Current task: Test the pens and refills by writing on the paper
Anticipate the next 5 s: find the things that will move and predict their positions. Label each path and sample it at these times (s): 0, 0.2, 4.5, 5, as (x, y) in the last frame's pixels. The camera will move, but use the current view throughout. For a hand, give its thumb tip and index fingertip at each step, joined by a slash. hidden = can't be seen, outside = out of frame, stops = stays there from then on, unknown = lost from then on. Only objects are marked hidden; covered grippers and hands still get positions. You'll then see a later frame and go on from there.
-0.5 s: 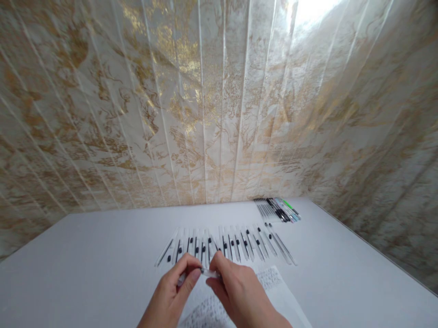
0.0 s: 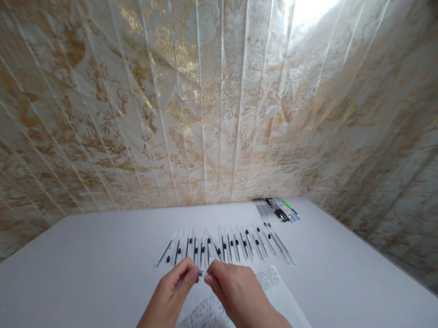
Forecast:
clear pen with black end: (204, 272) (205, 270) (259, 282) (267, 275)
paper with handwriting: (264, 299) (264, 299) hidden (234, 292)
left hand: (200, 266)/(195, 287) (198, 265)/(199, 268) unknown
right hand: (211, 277)/(212, 283) (213, 273)/(213, 281) (240, 282)/(241, 292) (244, 270)/(246, 274)

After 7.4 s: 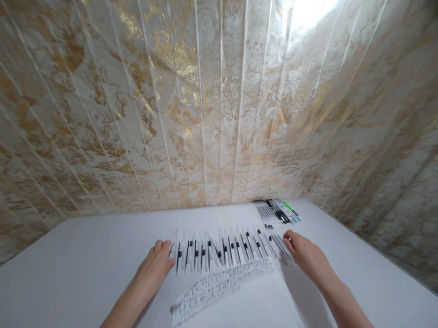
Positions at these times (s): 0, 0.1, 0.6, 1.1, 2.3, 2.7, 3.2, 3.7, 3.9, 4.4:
clear pen barrel: hidden hidden hidden (175, 233) (222, 258) (226, 261) (227, 261) (201, 269) (200, 269) (223, 267)
black ink refill: hidden hidden (171, 244) (178, 240) (218, 259) (253, 233) (227, 260) hidden hidden hidden
black pen end cap: hidden hidden hidden hidden hidden hidden hidden (205, 274) (206, 275) (243, 239)
left hand: (169, 259)/(171, 251) (167, 261)/(171, 252) (170, 249)/(167, 247) (171, 241)/(175, 244) (214, 271)/(219, 267) (216, 277)/(220, 278) (223, 276)/(223, 279) (210, 251)/(209, 255) (210, 252)/(210, 255) (226, 275)/(225, 284)
right hand: (287, 239)/(285, 244) (285, 240)/(283, 245) (267, 240)/(265, 246) (227, 254)/(220, 258) (226, 246)/(223, 252) (268, 217)/(262, 225) (245, 232)/(240, 239) (209, 277)/(207, 275) (206, 276)/(205, 273) (245, 239)/(239, 239)

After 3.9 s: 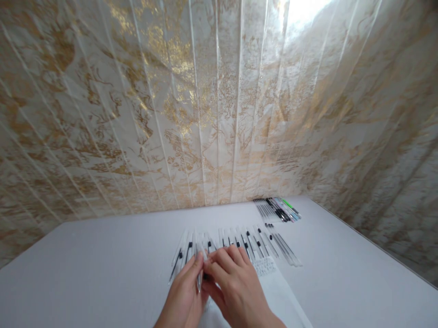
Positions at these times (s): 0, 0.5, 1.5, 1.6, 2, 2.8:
clear pen barrel: (199, 272) (223, 269) (227, 267) (229, 268) (228, 265) (227, 264)
black pen end cap: (207, 276) (243, 238) (243, 247) (243, 248) (243, 252) (240, 252)
left hand: (209, 254)/(210, 257) (227, 276)/(226, 285) (225, 281)/(223, 287) (226, 284)/(224, 288) (214, 278)/(219, 280) (212, 278)/(218, 280)
right hand: (206, 278)/(205, 275) (245, 239)/(238, 239) (238, 243)/(247, 257) (238, 243)/(250, 257) (240, 243)/(252, 261) (238, 244)/(250, 262)

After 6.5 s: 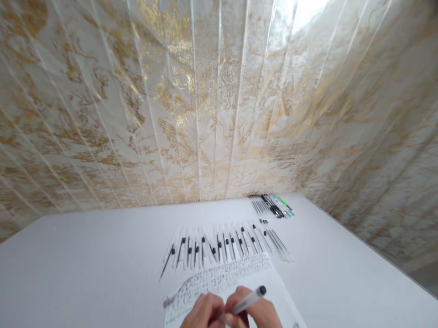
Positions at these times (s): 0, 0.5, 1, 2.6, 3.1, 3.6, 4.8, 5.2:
clear pen barrel: (282, 255) (292, 238) (290, 246) stops
clear pen barrel: (175, 249) hidden hidden (173, 235) (155, 219) (151, 216) (188, 253) (198, 240)
black ink refill: (167, 261) (167, 261) (167, 261) (177, 266) (175, 259) (172, 258) (187, 229) hidden
black pen end cap: (172, 251) (172, 251) (172, 251) hidden hidden hidden (199, 259) (221, 232)

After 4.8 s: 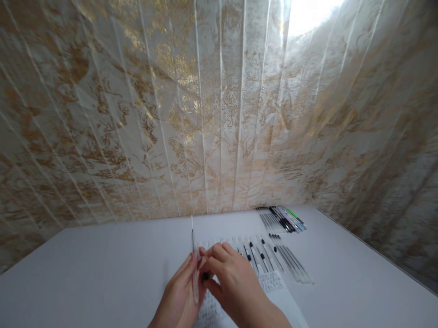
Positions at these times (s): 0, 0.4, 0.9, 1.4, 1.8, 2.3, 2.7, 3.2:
clear pen barrel: (195, 269) (205, 256) (218, 268) (220, 271) (219, 276) (217, 273) stops
black pen end cap: (206, 276) (227, 247) (234, 252) (231, 261) (231, 261) (230, 261) (229, 261) hidden
left hand: (197, 258)/(205, 251) (211, 261)/(216, 266) (221, 274)/(221, 286) (219, 279)/(221, 288) (219, 282)/(217, 294) (216, 276)/(214, 291) stops
right hand: (207, 277)/(201, 278) (227, 251)/(224, 251) (235, 257)/(231, 257) (234, 266)/(229, 266) (225, 255)/(239, 277) (226, 251)/(241, 275) (227, 250)/(236, 272) (226, 255)/(235, 271)

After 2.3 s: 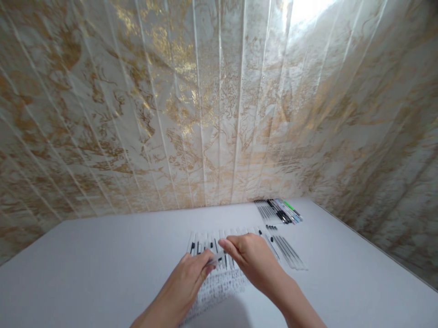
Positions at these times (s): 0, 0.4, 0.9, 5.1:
clear pen barrel: (215, 260) (216, 256) (217, 257) (302, 251)
left hand: (214, 262)/(212, 276) (213, 262)/(212, 275) (213, 263)/(214, 275) (188, 254)/(189, 241)

